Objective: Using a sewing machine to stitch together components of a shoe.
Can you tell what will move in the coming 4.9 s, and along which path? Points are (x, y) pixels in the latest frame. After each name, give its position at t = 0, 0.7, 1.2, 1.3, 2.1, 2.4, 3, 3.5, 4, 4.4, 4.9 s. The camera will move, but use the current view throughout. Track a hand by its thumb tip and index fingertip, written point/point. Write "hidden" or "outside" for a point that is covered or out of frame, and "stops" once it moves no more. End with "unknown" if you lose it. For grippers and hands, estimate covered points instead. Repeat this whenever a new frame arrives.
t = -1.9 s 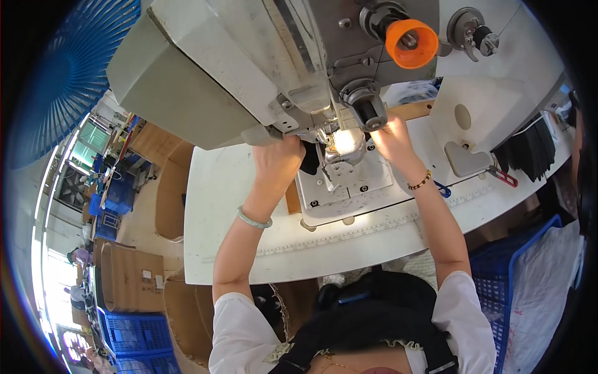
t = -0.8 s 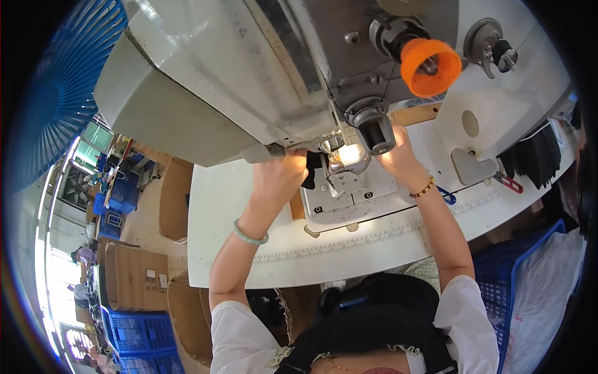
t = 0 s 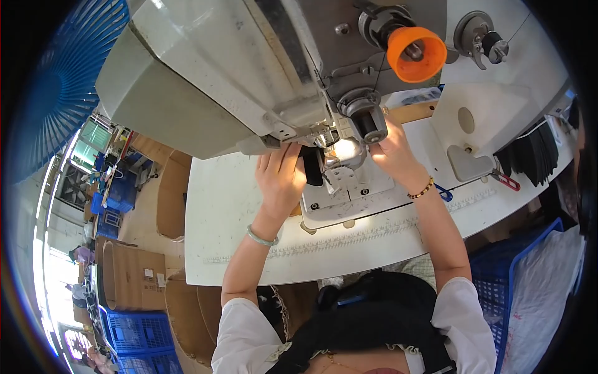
black fabric shoe piece: (313, 164) (312, 166) (315, 164) (316, 163) (318, 165) (324, 165) (327, 168) (330, 171) stops
left hand: (294, 155)/(299, 141) (290, 161)/(301, 147) (292, 162)/(299, 143) (293, 163)/(301, 143) (294, 166)/(303, 147) (296, 171)/(304, 149) (299, 183)/(308, 153) (299, 182)/(305, 157) (298, 181)/(305, 159) (298, 180)/(306, 159) (299, 186)/(308, 160)
right hand: (365, 139)/(350, 129) (360, 142)/(344, 136) (359, 139)/(339, 135) (358, 139)/(338, 135) (359, 148)/(339, 141) (364, 149)/(345, 147) (364, 164)/(346, 161) (365, 170)/(350, 164) stops

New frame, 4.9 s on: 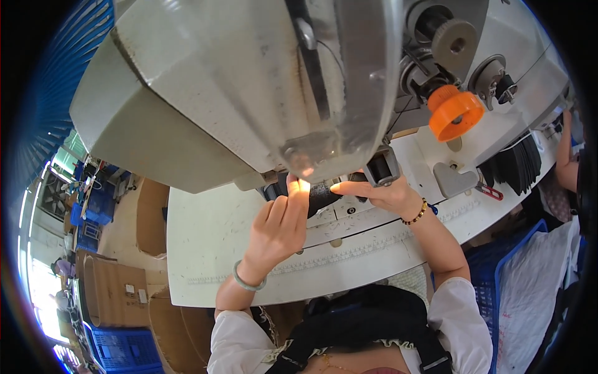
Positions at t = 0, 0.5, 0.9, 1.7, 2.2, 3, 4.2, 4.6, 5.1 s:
black fabric shoe piece: (320, 195) (318, 193) (317, 193) (311, 198) (308, 193) (304, 189) (294, 168) (295, 167) (293, 172)
left hand: (288, 209)/(298, 183) (287, 203)/(296, 177) (284, 206)/(297, 183) (293, 193)/(301, 188) (288, 187)/(294, 180) (288, 180)/(291, 178) (285, 152)/(284, 139) (281, 161)/(285, 153) (280, 169)/(284, 160)
right hand: (355, 191)/(340, 188) (354, 188)/(339, 185) (355, 182)/(338, 183) (370, 158)/(352, 156) (361, 156)/(353, 152) (367, 156)/(354, 151) (335, 125)/(335, 119) (348, 149)/(343, 140) (352, 156)/(340, 143)

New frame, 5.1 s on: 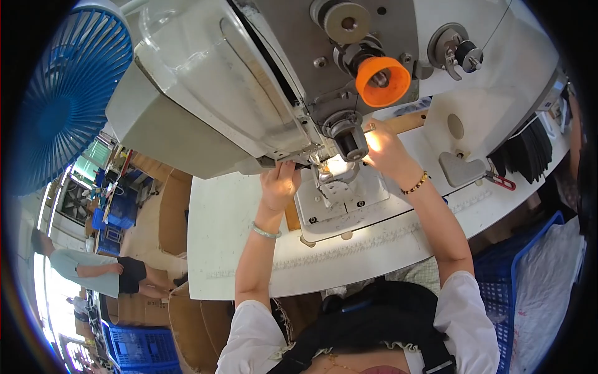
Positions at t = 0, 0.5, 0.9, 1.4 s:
black fabric shoe piece: (301, 166) (304, 168) (319, 175) (324, 180)
left hand: (290, 165)/(293, 156) (293, 169)/(296, 158) (295, 179)/(305, 164) (298, 184)/(309, 171)
right hand: (354, 149)/(342, 137) (356, 152)/(343, 141) (360, 160)/(344, 153) (367, 180)/(353, 169)

